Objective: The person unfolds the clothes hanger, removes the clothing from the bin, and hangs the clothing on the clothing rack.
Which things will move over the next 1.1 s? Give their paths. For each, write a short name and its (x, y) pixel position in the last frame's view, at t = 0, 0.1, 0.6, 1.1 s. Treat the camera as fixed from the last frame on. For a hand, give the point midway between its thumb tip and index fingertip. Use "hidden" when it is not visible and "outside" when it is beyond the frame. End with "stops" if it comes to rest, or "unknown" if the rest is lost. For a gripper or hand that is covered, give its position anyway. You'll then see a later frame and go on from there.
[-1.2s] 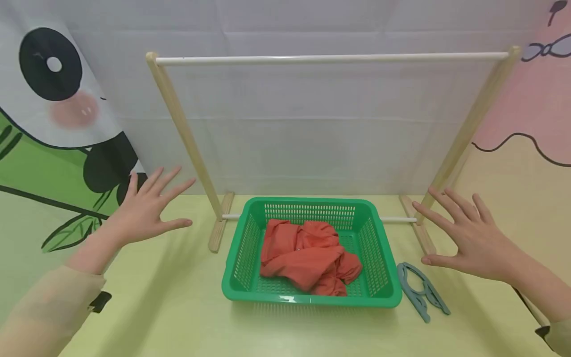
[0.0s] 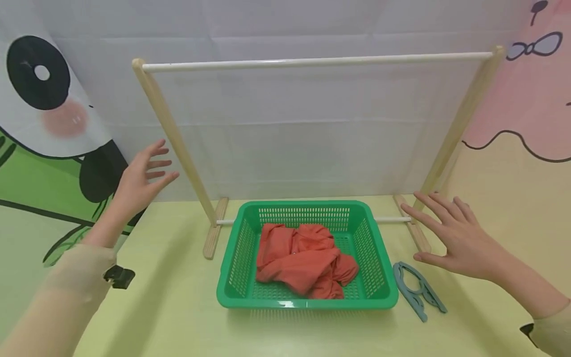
left hand: (167, 157) (168, 156) (174, 150) (174, 147)

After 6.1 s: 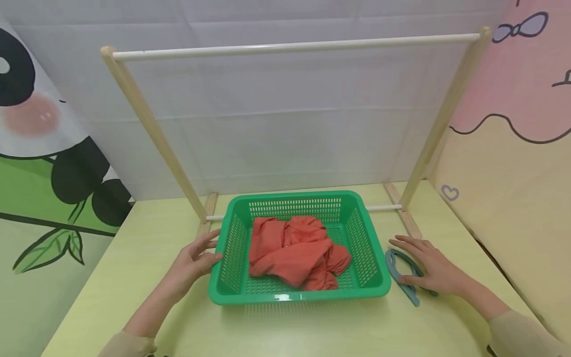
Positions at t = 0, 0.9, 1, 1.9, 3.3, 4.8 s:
blue folding clothes hanger: (408, 274) (408, 274) (408, 274) (405, 271) (401, 246) (401, 220)
right hand: (385, 259) (394, 267) (395, 267) (399, 266) (400, 246) (400, 209)

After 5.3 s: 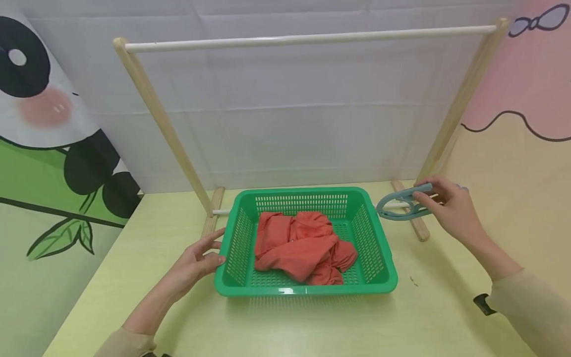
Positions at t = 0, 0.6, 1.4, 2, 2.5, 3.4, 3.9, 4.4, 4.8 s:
blue folding clothes hanger: (404, 203) (389, 188) (355, 178) (341, 174) (332, 174) (328, 173) (324, 174) (318, 175) (313, 177)
left hand: (218, 243) (219, 244) (219, 244) (219, 244) (219, 243) (213, 229) (234, 197) (267, 185) (280, 183)
right hand: (405, 191) (389, 173) (356, 161) (344, 157) (336, 155) (335, 151) (330, 151) (323, 153) (315, 153)

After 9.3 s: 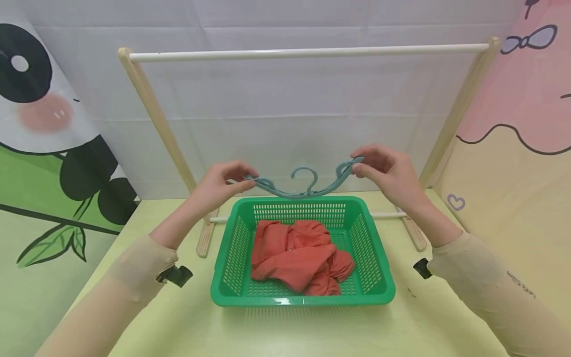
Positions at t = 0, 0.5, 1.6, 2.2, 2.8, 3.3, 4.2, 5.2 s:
blue folding clothes hanger: (307, 190) (307, 187) (306, 192) (307, 198) (306, 179) (301, 168) (300, 171) (300, 174)
left hand: (250, 180) (251, 187) (250, 197) (251, 198) (248, 189) (251, 190) (257, 194) (256, 196)
right hand: (344, 162) (349, 160) (339, 180) (340, 196) (340, 187) (334, 181) stops

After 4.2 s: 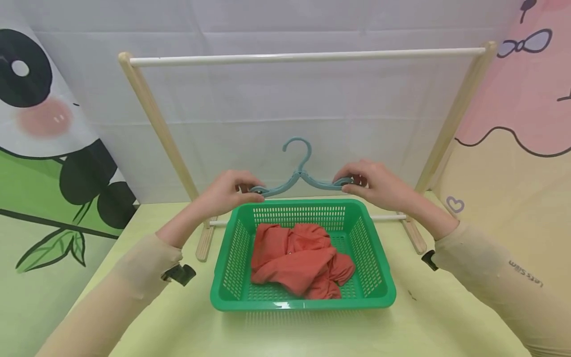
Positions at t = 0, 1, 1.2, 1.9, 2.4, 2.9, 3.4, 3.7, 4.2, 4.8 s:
blue folding clothes hanger: (300, 174) (300, 177) (296, 175) (290, 170) (293, 174) (295, 174) (293, 175) (293, 176) (283, 172) (281, 162)
left hand: (257, 197) (256, 199) (254, 199) (249, 193) (250, 195) (251, 194) (248, 194) (248, 195) (239, 193) (240, 188)
right hand: (330, 188) (331, 187) (333, 179) (350, 163) (356, 147) (350, 167) (353, 170) (361, 177) (362, 181) (368, 177)

